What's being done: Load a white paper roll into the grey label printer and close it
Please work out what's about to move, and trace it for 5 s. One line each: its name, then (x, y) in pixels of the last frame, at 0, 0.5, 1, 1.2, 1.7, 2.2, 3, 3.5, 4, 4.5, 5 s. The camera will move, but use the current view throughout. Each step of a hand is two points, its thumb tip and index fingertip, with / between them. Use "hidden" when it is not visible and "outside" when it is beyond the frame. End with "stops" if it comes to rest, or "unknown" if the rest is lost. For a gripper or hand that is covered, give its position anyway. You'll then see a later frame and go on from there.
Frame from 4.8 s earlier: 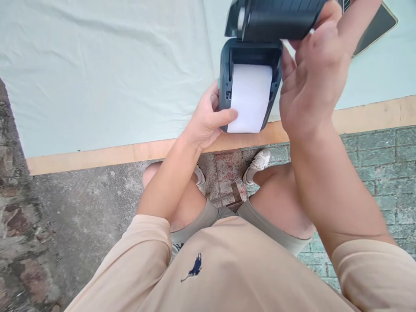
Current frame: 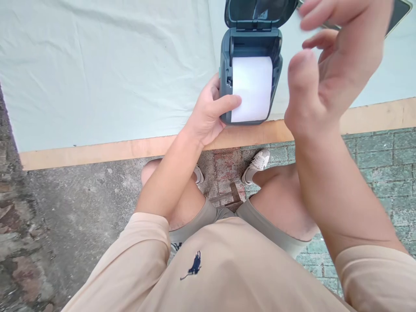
grey label printer: (250, 76) (253, 74) (248, 72) (246, 70) (254, 77) (258, 87) (247, 74) (247, 74) (251, 74) (252, 78) (258, 80)
white paper roll with wide black core: (361, 40) (361, 40) (361, 40) (361, 40) (361, 40) (361, 40) (361, 40) (361, 40) (377, 5) (266, 60) (262, 80)
white paper roll with narrow core: (252, 80) (250, 100) (248, 98) (240, 98) (259, 55) (267, 83) (303, 63) (296, 67) stops
left hand: (243, 94)/(245, 78) (239, 77)/(252, 65) (215, 61)/(246, 60) (214, 61)/(239, 62) (235, 74)/(251, 74) (250, 82)/(257, 79) (225, 62)/(250, 72) (227, 61)/(251, 71) (232, 63)/(251, 71) (238, 71)/(244, 78) (251, 106)/(248, 76)

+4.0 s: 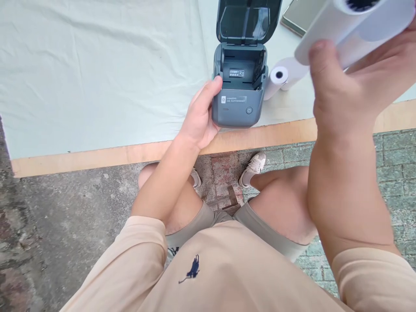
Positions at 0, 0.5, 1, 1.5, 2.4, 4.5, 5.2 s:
grey label printer: (239, 83) (240, 87) (245, 89) (242, 89) (242, 86) (238, 83) (236, 84)
white paper roll with wide black core: (341, 26) (248, 72) (246, 90) (236, 116) (235, 113) (330, 69) (330, 69)
white paper roll with narrow core: (277, 80) (277, 80) (277, 80) (277, 80) (277, 80) (277, 80) (264, 82)
left hand: (220, 73)/(239, 80) (226, 80)/(233, 87) (240, 113)/(236, 84) (230, 87)/(232, 79) (210, 71)/(233, 74) (217, 67)/(239, 79) (216, 70)/(238, 78)
right hand: (293, 53)/(276, 35) (255, 79)/(246, 55) (308, 48)/outside (247, 96)/(253, 59) unknown

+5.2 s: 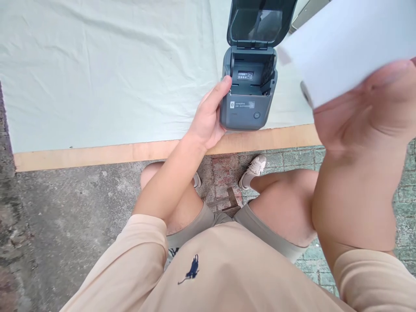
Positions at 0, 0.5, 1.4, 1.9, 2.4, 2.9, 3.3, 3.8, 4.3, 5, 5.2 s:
grey label printer: (248, 88) (251, 93) (256, 91) (252, 90) (251, 88) (249, 85) (252, 88) (256, 98) (248, 87) (246, 85) (245, 84)
white paper roll with narrow core: (275, 87) (266, 89) (258, 90) (249, 118) (251, 115) (244, 103) (255, 84) (263, 98) (353, 39) (298, 70) (293, 76)
left hand: (230, 73)/(250, 82) (245, 87)/(252, 91) (238, 82)/(249, 89) (239, 81)/(249, 82) (222, 73)/(244, 87) (216, 67)/(237, 82) (234, 82)/(246, 86) (244, 91)/(255, 91) (229, 77)/(243, 94) (227, 73)/(239, 91) (226, 73)/(238, 91)

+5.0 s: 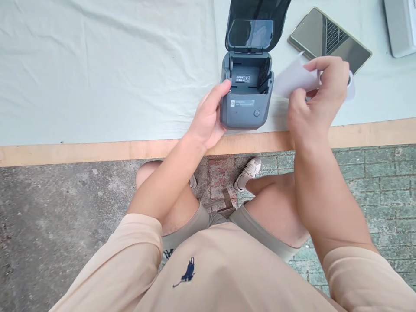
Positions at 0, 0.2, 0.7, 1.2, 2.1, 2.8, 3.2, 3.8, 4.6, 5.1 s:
grey label printer: (247, 89) (246, 89) (247, 89) (249, 89) (248, 92) (257, 96) (252, 99) (250, 99) (252, 95) (255, 105)
white paper roll with wide black core: (349, 84) (349, 84) (349, 84) (345, 66) (260, 85) (252, 118) (244, 128) (243, 124) (252, 93) (259, 108)
white paper roll with narrow core: (296, 78) (291, 84) (292, 91) stops
left hand: (229, 77)/(240, 95) (229, 77)/(239, 95) (230, 78)/(240, 95) (233, 79)/(245, 90) (232, 81)/(242, 88) (244, 97)/(248, 87) (241, 93)/(245, 93) (224, 80)/(245, 96) (222, 74)/(242, 94) (247, 94)/(257, 96)
right hand: (297, 99)/(299, 75) (284, 95)/(288, 73) (336, 87)/(366, 56) (323, 76)/(393, 14) (260, 94)/(254, 85) (320, 70)/(314, 24) (248, 113)/(257, 61) (249, 109)/(252, 70) (313, 64)/(297, 71) (257, 110)/(257, 92)

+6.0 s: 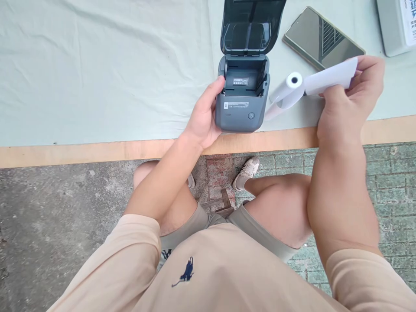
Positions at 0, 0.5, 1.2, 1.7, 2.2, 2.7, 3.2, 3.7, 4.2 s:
grey label printer: (242, 92) (243, 92) (243, 91) (243, 92) (243, 93) (243, 92) (242, 92) (240, 102) (238, 98)
white paper roll with wide black core: (332, 78) (329, 83) (317, 89) stops
white paper roll with narrow core: (286, 89) (286, 89) (286, 89) (288, 88) (287, 89) (288, 81) (244, 110) (248, 84) (239, 87)
left hand: (224, 74)/(240, 92) (224, 74)/(242, 93) (224, 74)/(248, 81) (224, 76)/(246, 87) (224, 74)/(247, 83) (225, 74)/(246, 84) (229, 80)/(245, 95) (227, 84)/(237, 96) (222, 78)/(242, 85)
right hand: (324, 83)/(345, 70) (313, 96)/(341, 58) (374, 73)/(388, 49) (287, 92)/(303, 75) (320, 99)/(298, 67) (286, 94)/(286, 71) (247, 121)/(250, 93) (250, 97)/(243, 69) (248, 96)/(249, 94)

